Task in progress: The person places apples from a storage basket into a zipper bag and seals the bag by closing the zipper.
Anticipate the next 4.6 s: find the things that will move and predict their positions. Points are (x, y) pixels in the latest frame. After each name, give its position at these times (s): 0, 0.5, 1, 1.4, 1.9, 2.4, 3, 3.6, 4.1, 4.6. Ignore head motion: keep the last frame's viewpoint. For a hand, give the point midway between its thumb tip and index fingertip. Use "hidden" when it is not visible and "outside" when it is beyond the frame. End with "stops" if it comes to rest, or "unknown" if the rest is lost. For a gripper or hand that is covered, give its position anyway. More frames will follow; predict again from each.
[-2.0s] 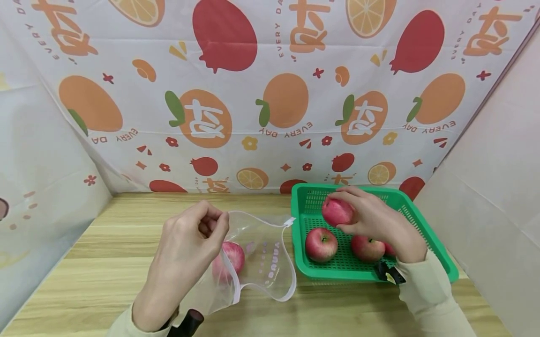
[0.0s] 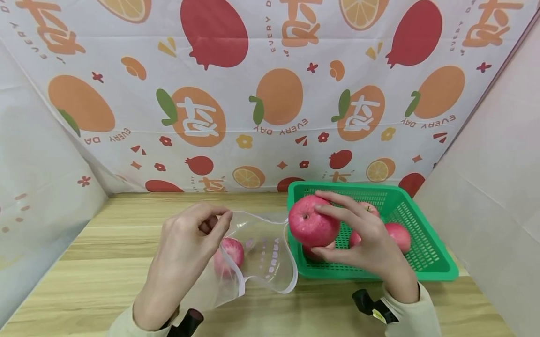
clear zipper bag: (252, 256) (249, 257) (244, 268) (245, 268) (248, 270) (254, 269) (250, 269) (248, 268) (245, 271) (241, 271)
red apple: (314, 222) (296, 241) (279, 249) (281, 241) (283, 237) (223, 273) stops
left hand: (214, 218) (218, 221) (221, 223) (225, 226) (228, 229) (224, 227) (220, 225) (218, 226) (217, 227) (214, 227)
right hand: (301, 230) (284, 254) (266, 265) (265, 258) (267, 254) (277, 240) (293, 224) (300, 216) (299, 218) (297, 225)

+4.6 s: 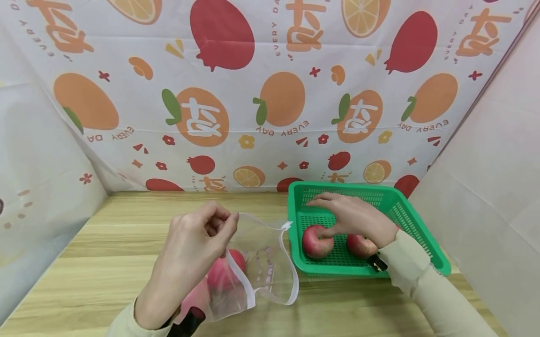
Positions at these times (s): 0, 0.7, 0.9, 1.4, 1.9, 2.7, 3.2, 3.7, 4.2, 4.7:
red apple: (318, 242) (318, 242) (318, 242) (315, 241) (314, 242) (314, 242) (314, 243) (315, 240) (315, 234) (315, 228)
right hand: (299, 223) (297, 235) (296, 237) (295, 242) (296, 246) (297, 248) (297, 248) (299, 247) (297, 240) (297, 234)

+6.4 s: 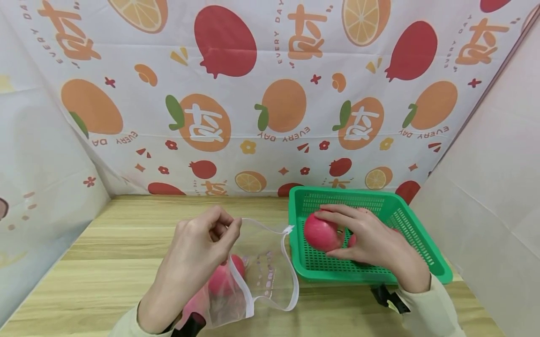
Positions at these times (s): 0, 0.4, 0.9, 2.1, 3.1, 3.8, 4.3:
red apple: (322, 231) (319, 232) (315, 234) (300, 246) (291, 254) (288, 257) (282, 264)
right hand: (308, 239) (305, 241) (299, 243) (287, 256) (279, 268) (276, 271) (271, 280)

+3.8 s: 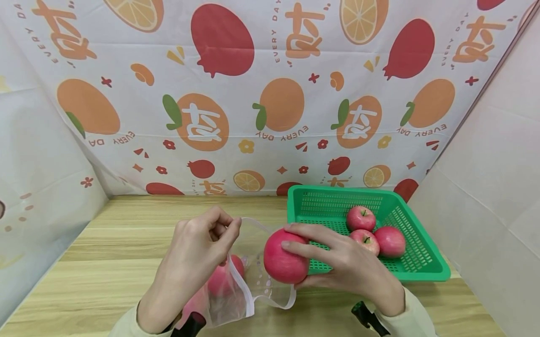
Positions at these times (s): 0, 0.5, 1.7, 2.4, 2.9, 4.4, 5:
clear zipper bag: (246, 271) (245, 273) (244, 273) (243, 275) (241, 276) (240, 276) (235, 273)
red apple: (287, 256) (281, 263) (237, 286) stops
right hand: (275, 271) (270, 279) (264, 283) (282, 260) (289, 248) (315, 218) (322, 212)

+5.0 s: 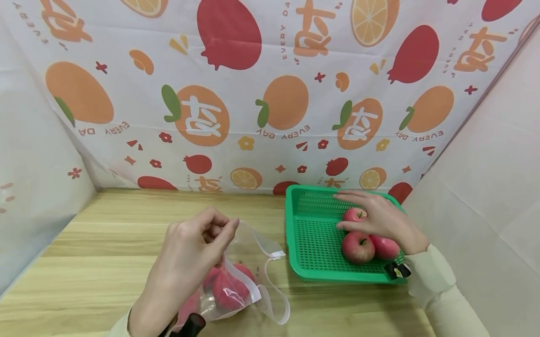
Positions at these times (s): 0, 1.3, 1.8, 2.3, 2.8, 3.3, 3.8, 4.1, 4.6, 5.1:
red apple: (355, 220) (355, 220) (355, 220) (355, 220) (353, 220) (354, 218) (354, 211) (354, 207) (350, 206) (346, 206)
left hand: (221, 232) (225, 232) (225, 232) (226, 232) (227, 235) stops
right hand: (323, 213) (332, 210) (333, 212) (334, 216) (335, 220) (336, 219) (336, 212) (337, 208) (331, 209) (329, 211)

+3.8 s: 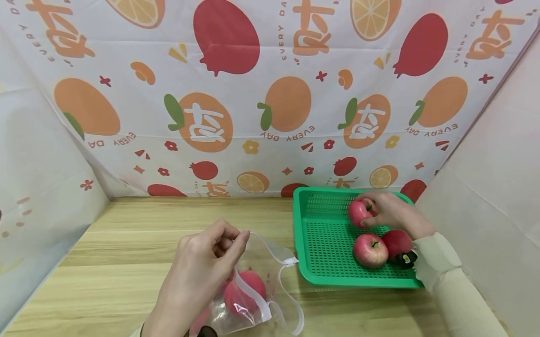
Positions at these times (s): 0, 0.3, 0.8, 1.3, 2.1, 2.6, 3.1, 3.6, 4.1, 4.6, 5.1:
red apple: (363, 213) (363, 208) (357, 208) (353, 208) (348, 218) (348, 226) (338, 244) (327, 256) (318, 264) (307, 277) (295, 284)
left hand: (232, 245) (233, 245) (233, 245) (233, 244) (233, 244) (236, 244) (235, 246) (239, 245) (244, 244) stops
right hand: (345, 213) (346, 210) (339, 211) (337, 213) (334, 225) (334, 233) (327, 256) (316, 269) (306, 278) (293, 294) (281, 306)

